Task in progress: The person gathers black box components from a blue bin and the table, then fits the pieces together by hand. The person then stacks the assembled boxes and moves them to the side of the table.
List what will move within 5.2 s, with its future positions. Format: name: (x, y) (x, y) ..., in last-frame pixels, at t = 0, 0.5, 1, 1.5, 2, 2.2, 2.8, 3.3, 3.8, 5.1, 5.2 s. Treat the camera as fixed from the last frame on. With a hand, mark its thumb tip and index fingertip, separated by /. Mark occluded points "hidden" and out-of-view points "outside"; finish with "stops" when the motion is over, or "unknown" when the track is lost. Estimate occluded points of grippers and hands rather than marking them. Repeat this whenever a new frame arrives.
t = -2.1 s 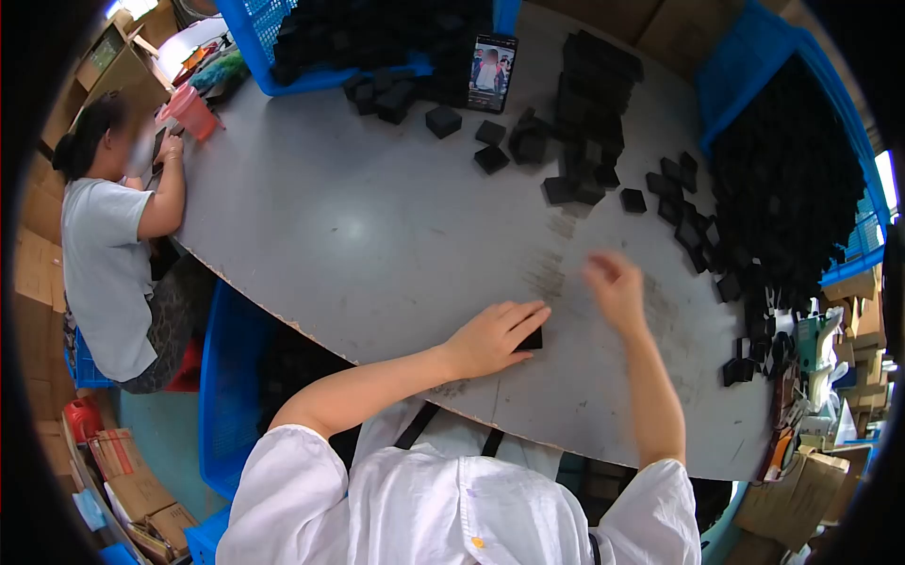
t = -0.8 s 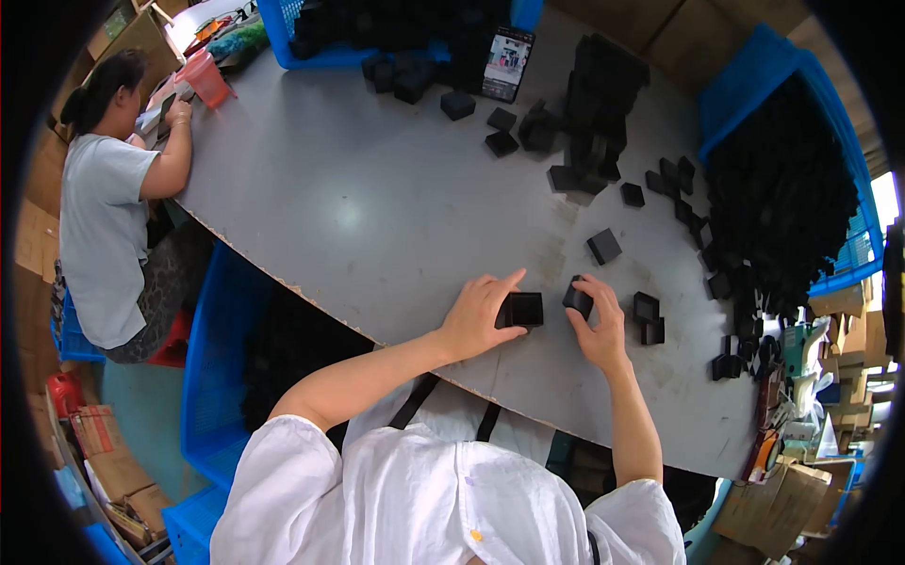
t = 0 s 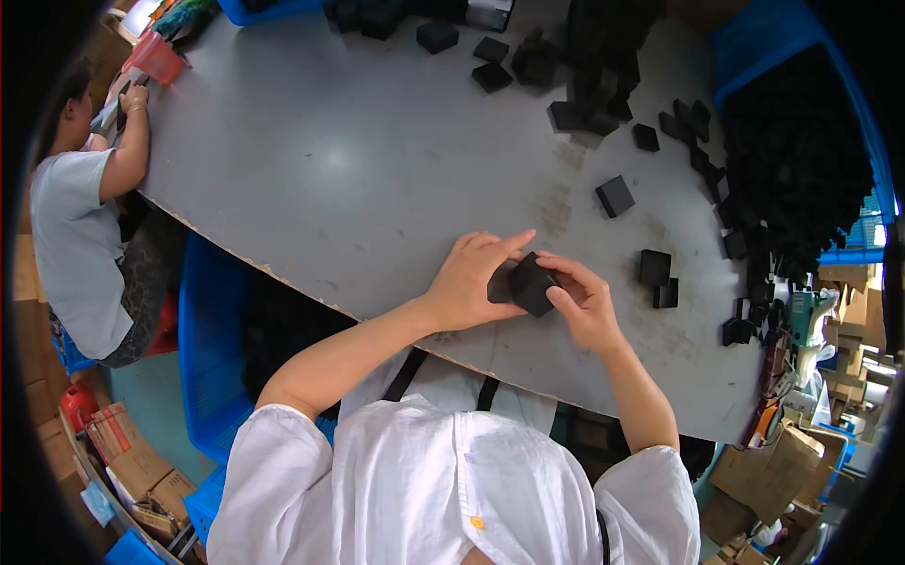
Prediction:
black box base: (505, 284) (510, 290) (352, 371) hidden hidden hidden hidden hidden hidden hidden hidden
black box lid: (533, 284) (525, 282) (352, 368) hidden hidden hidden hidden hidden hidden hidden hidden
black box base: (437, 37) (437, 37) (437, 37) (421, 50) (375, 160) (426, 224) (467, 295) (477, 308) (481, 313) (487, 298) (482, 297)
black box lid: (614, 196) (614, 196) (614, 196) (614, 196) (614, 196) (614, 196) (614, 196) (614, 196) (614, 196) (552, 253) (521, 281)
black foam insert: (491, 76) (491, 76) (491, 76) (508, 82) hidden hidden hidden hidden hidden hidden hidden
left hand: (521, 307)/(537, 235) (515, 306)/(536, 248) (435, 227)/(459, 151) (423, 69)/(439, 44) (392, 176)/(399, 133) (445, 243)/(426, 213) (481, 311)/(490, 248) (492, 318)/(509, 261) (493, 319)/(511, 267) (492, 317)/(496, 249) (495, 314)/(496, 243)
right hand: (546, 298)/(541, 266) (526, 306)/(519, 284) (579, 216)/(594, 186) (487, 127)/(497, 95) (535, 126)/(558, 98) (562, 178)/(580, 150) (517, 287)/(504, 253) (492, 315)/(500, 275) (491, 326)/(496, 289) (559, 272)/(561, 237) (532, 302)/(523, 268)

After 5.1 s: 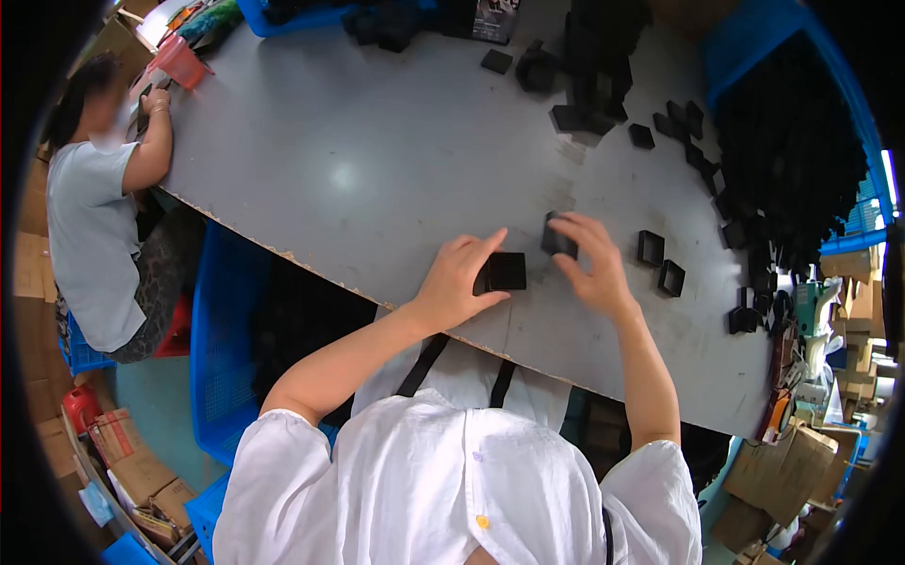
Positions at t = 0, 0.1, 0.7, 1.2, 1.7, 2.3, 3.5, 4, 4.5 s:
black box base: (502, 273) (497, 272) (501, 276) (414, 273) hidden hidden hidden hidden hidden
black box lid: (560, 236) (533, 260) (513, 271) (419, 266) hidden hidden hidden hidden hidden
left hand: (507, 297)/(509, 229) (509, 295)/(509, 225) (512, 295)/(518, 228) (429, 296)/(413, 241) (311, 399)/(322, 409) (389, 411)/(408, 417) outside unknown
right hand: (567, 252)/(567, 219) (543, 281)/(534, 246) (521, 299)/(505, 273) (520, 300)/(527, 253) (509, 305)/(513, 259) (528, 280)/(518, 239) (526, 288)/(514, 254) unknown

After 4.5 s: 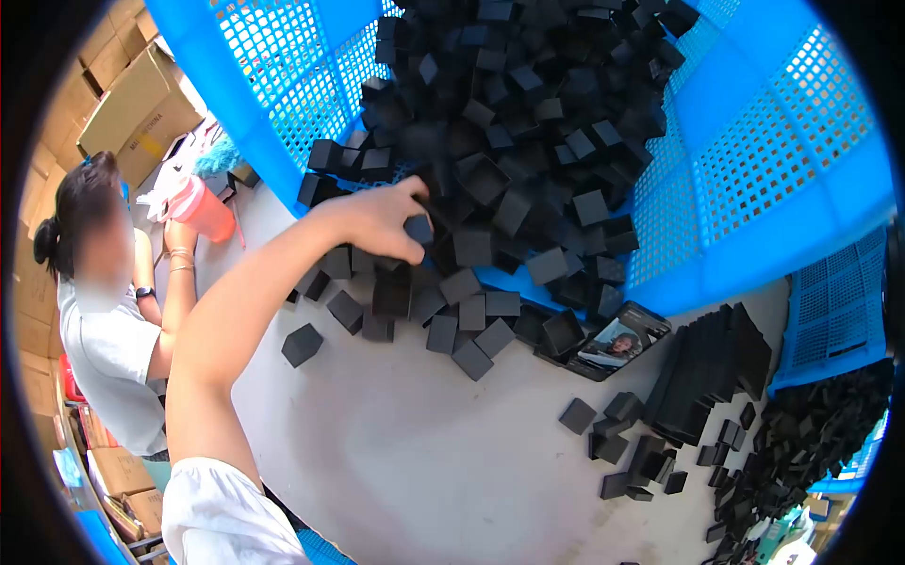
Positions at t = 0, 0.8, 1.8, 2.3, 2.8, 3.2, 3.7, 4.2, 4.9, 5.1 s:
black box base: hidden (431, 491) outside outside outside outside outside hidden hidden hidden
black box base: hidden (445, 505) (473, 553) (473, 553) (473, 553) (473, 553) (473, 553) (473, 553) outside outside
black foam insert: hidden hidden (613, 520) (613, 520) (613, 520) (613, 520) (613, 520) (613, 520) (604, 558) (616, 551)
left hand: (417, 256)/(429, 234) (445, 495)/(447, 495) outside outside outside outside outside outside outside outside
right hand: outside outside outside outside outside outside outside (610, 548)/(633, 543) outside outside

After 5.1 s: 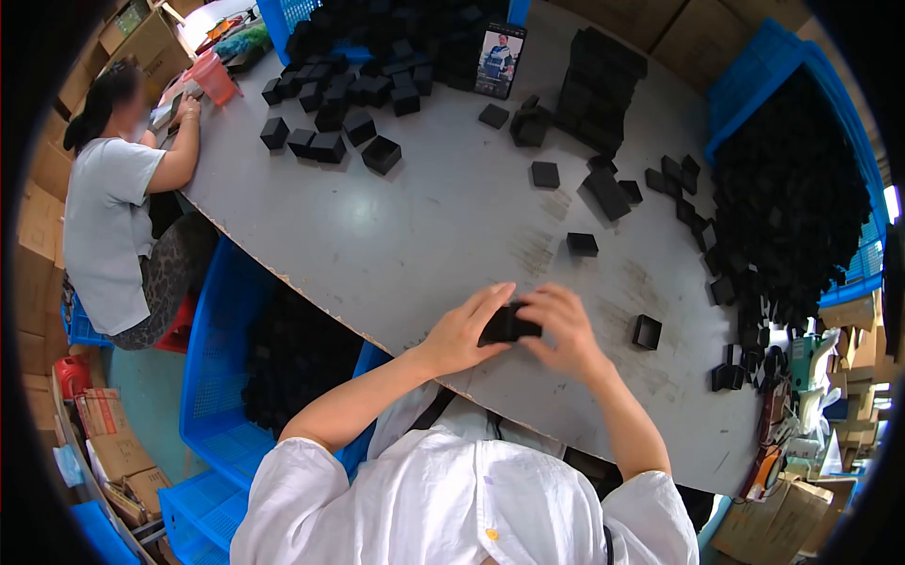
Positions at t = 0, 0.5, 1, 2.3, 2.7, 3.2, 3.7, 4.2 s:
black box lid: (646, 332) (638, 336) (596, 333) (521, 327) (345, 298) hidden hidden hidden
black box base: (496, 325) (527, 331) (521, 330) (506, 332) (339, 302) hidden hidden hidden
left hand: (509, 345)/(516, 287) (524, 349)/(543, 315) (518, 346)/(541, 337) (517, 346)/(534, 296) (355, 322)/(339, 282) (477, 364)/(480, 347) (488, 383)/(494, 365) (490, 395)/(496, 379)
right hand: (532, 339)/(527, 312) (635, 335)/(648, 318) (609, 326)/(617, 310) (532, 352)/(520, 333) (534, 361)/(552, 320) (533, 355)/(540, 330) stops

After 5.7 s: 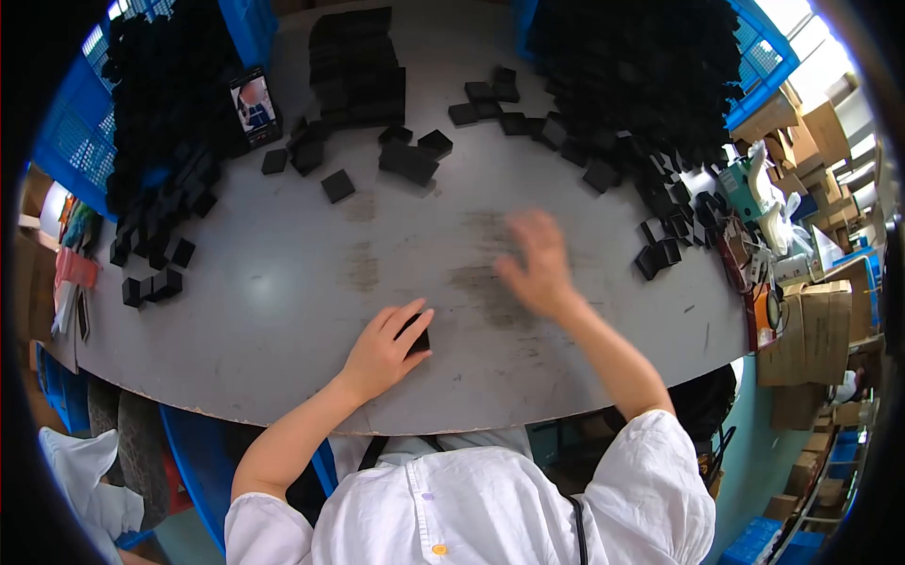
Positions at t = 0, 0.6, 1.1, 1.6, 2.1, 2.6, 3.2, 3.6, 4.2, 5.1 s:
black box base: (416, 335) (418, 326) (350, 352) (338, 363) (360, 362) hidden hidden hidden hidden hidden
black box lid: hidden (544, 192) (414, 316) (342, 355) (360, 352) hidden hidden hidden hidden hidden
black box base: hidden hidden hidden hidden hidden hidden hidden hidden (195, 276) (353, 365)
left hand: (426, 358)/(434, 313) (422, 350)/(453, 332) (361, 376)/(344, 336) (360, 371)/(314, 321) (360, 375)/(338, 333) (258, 362)/(227, 319) (366, 321)/(344, 265) (134, 294)/(109, 296) (206, 282)/(190, 262) (369, 382)/(352, 352)
right hand: (504, 260)/(513, 221) (542, 199)/(555, 167) (423, 328)/(403, 282) (369, 367)/(335, 354) (375, 369)/(349, 356) (385, 211)/(371, 177) (390, 302)/(370, 275) (386, 275)/(373, 249) (357, 273)/(351, 247) (390, 359)/(381, 335)

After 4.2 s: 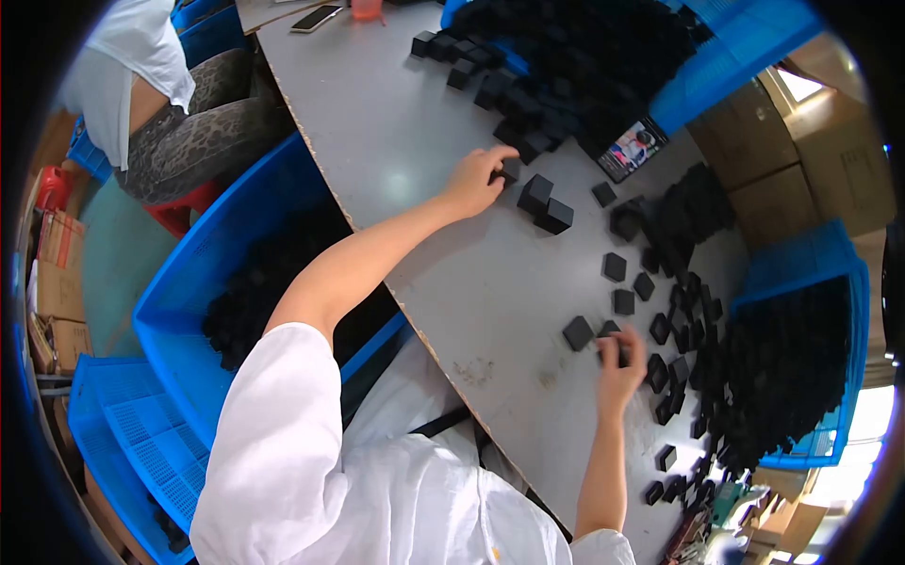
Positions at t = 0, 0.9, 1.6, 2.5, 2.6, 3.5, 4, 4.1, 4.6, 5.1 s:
black box base: (505, 171) (545, 378) (563, 404) (571, 406) (578, 407) (563, 401) (555, 409) (551, 397) hidden hidden
black box lid: hidden hidden hidden (621, 428) (618, 436) (571, 405) (561, 406) (556, 396) hidden hidden
black box base: (554, 216) (554, 216) (554, 216) (554, 216) (554, 216) (554, 216) (554, 216) (554, 216) (575, 211) (555, 291)
left hand: (506, 187)/(519, 162) (534, 395)/(559, 374) (544, 413)/(583, 400) (544, 418)/(587, 405) (549, 423)/(597, 391) (556, 415)/(599, 370) (558, 413)/(600, 382) (537, 408)/(582, 372) (568, 249)/(592, 215) (548, 311)/(549, 293)
right hand: (612, 340)/(625, 325) (571, 402)/(591, 388) (667, 389)/(688, 387) (630, 418)/(644, 410) (613, 433)/(640, 417) (562, 422)/(574, 406) (538, 424)/(561, 393) (547, 411)/(572, 378) (591, 336)/(602, 318) (601, 348)/(604, 336)

